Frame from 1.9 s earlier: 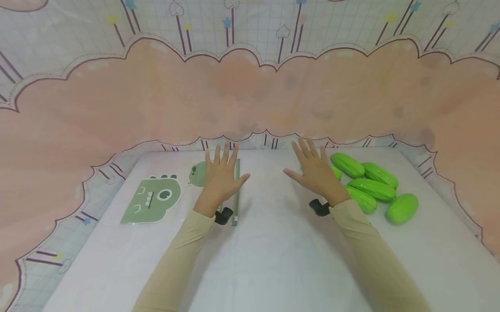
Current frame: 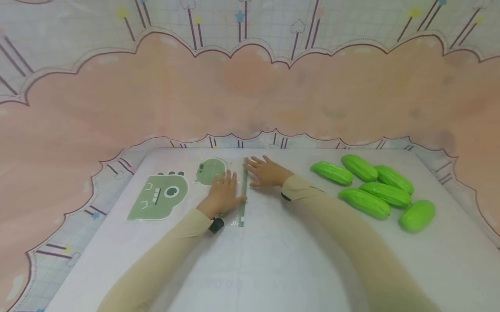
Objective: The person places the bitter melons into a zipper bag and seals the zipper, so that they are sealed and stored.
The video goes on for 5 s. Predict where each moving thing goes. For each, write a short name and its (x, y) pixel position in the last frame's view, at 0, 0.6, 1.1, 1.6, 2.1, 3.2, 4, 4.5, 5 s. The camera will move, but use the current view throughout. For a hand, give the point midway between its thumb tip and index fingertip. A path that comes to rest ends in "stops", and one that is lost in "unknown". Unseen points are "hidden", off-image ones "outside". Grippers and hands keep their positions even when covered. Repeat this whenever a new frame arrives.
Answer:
clear zipper bag with green dinosaur print: (192, 190) (192, 190) (193, 190) (195, 188) (201, 184) (204, 210) (210, 209) stops
left hand: (234, 185) (235, 190) (234, 189) (233, 182) (233, 180) (244, 201) (246, 193) (242, 191) (239, 189)
right hand: (239, 175) (235, 178) (232, 177) (230, 170) (237, 159) (231, 165) (247, 169) (251, 167) (252, 181)

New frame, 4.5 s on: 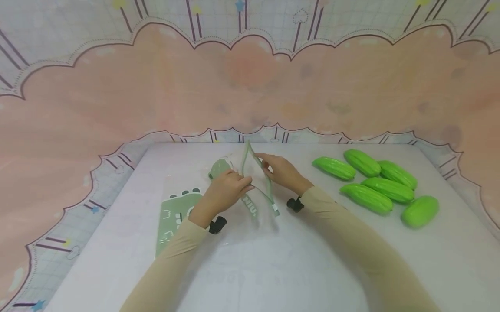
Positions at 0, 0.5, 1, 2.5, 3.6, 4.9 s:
right hand: (251, 162) (253, 176) (260, 193) (259, 192) (260, 191) (313, 172)

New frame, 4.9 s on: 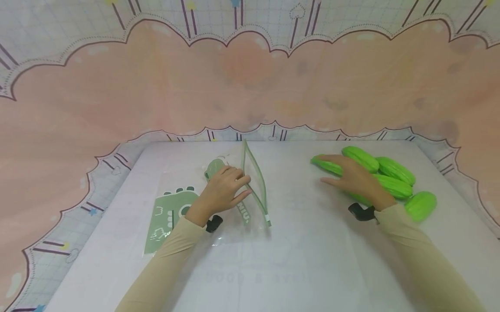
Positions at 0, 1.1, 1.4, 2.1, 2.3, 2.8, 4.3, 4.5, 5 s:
green bitter melon: (362, 198) (362, 198) (363, 194) (359, 192) (359, 192) (358, 193) (349, 189) (347, 188) (345, 187)
right hand: (311, 170) (341, 183) (341, 186) (341, 185) (345, 186) (349, 190) (349, 191) (347, 190) (348, 186)

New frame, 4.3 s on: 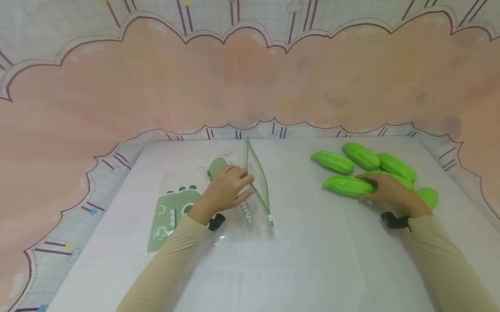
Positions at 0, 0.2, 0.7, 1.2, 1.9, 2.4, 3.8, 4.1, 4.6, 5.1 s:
clear zipper bag with green dinosaur print: (210, 201) (210, 201) (211, 202) (212, 202) (214, 201) (217, 200) (222, 200) (223, 200) stops
green bitter melon: (349, 186) (347, 186) (345, 184) (344, 183) (339, 170) (321, 165) (284, 174) (280, 180) (274, 183) (267, 180)
left hand: (245, 186) (245, 186) (246, 187) (247, 188) (249, 189) (253, 188) (256, 185) stops
right hand: (349, 189) (348, 187) (348, 183) (349, 181) (342, 168) (325, 162) (286, 168) (282, 172) (278, 168) (282, 166)

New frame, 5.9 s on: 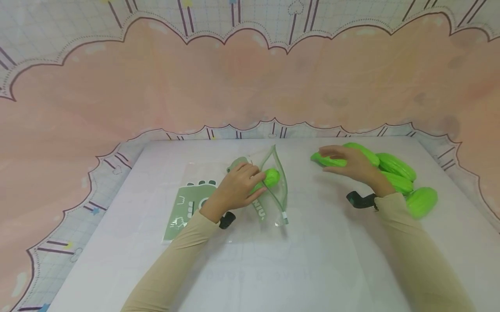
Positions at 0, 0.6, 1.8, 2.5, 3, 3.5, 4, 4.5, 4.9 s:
right hand: (313, 161) (335, 158) (337, 160) (337, 163) (337, 164) (336, 164) (336, 166) stops

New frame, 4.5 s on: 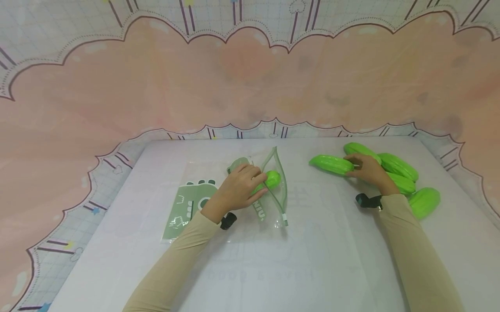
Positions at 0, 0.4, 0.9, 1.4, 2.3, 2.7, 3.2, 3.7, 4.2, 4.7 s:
right hand: (336, 167) (335, 167) (334, 168) (333, 169) (328, 169) (327, 169) (328, 167) (328, 165) (329, 161) (330, 157)

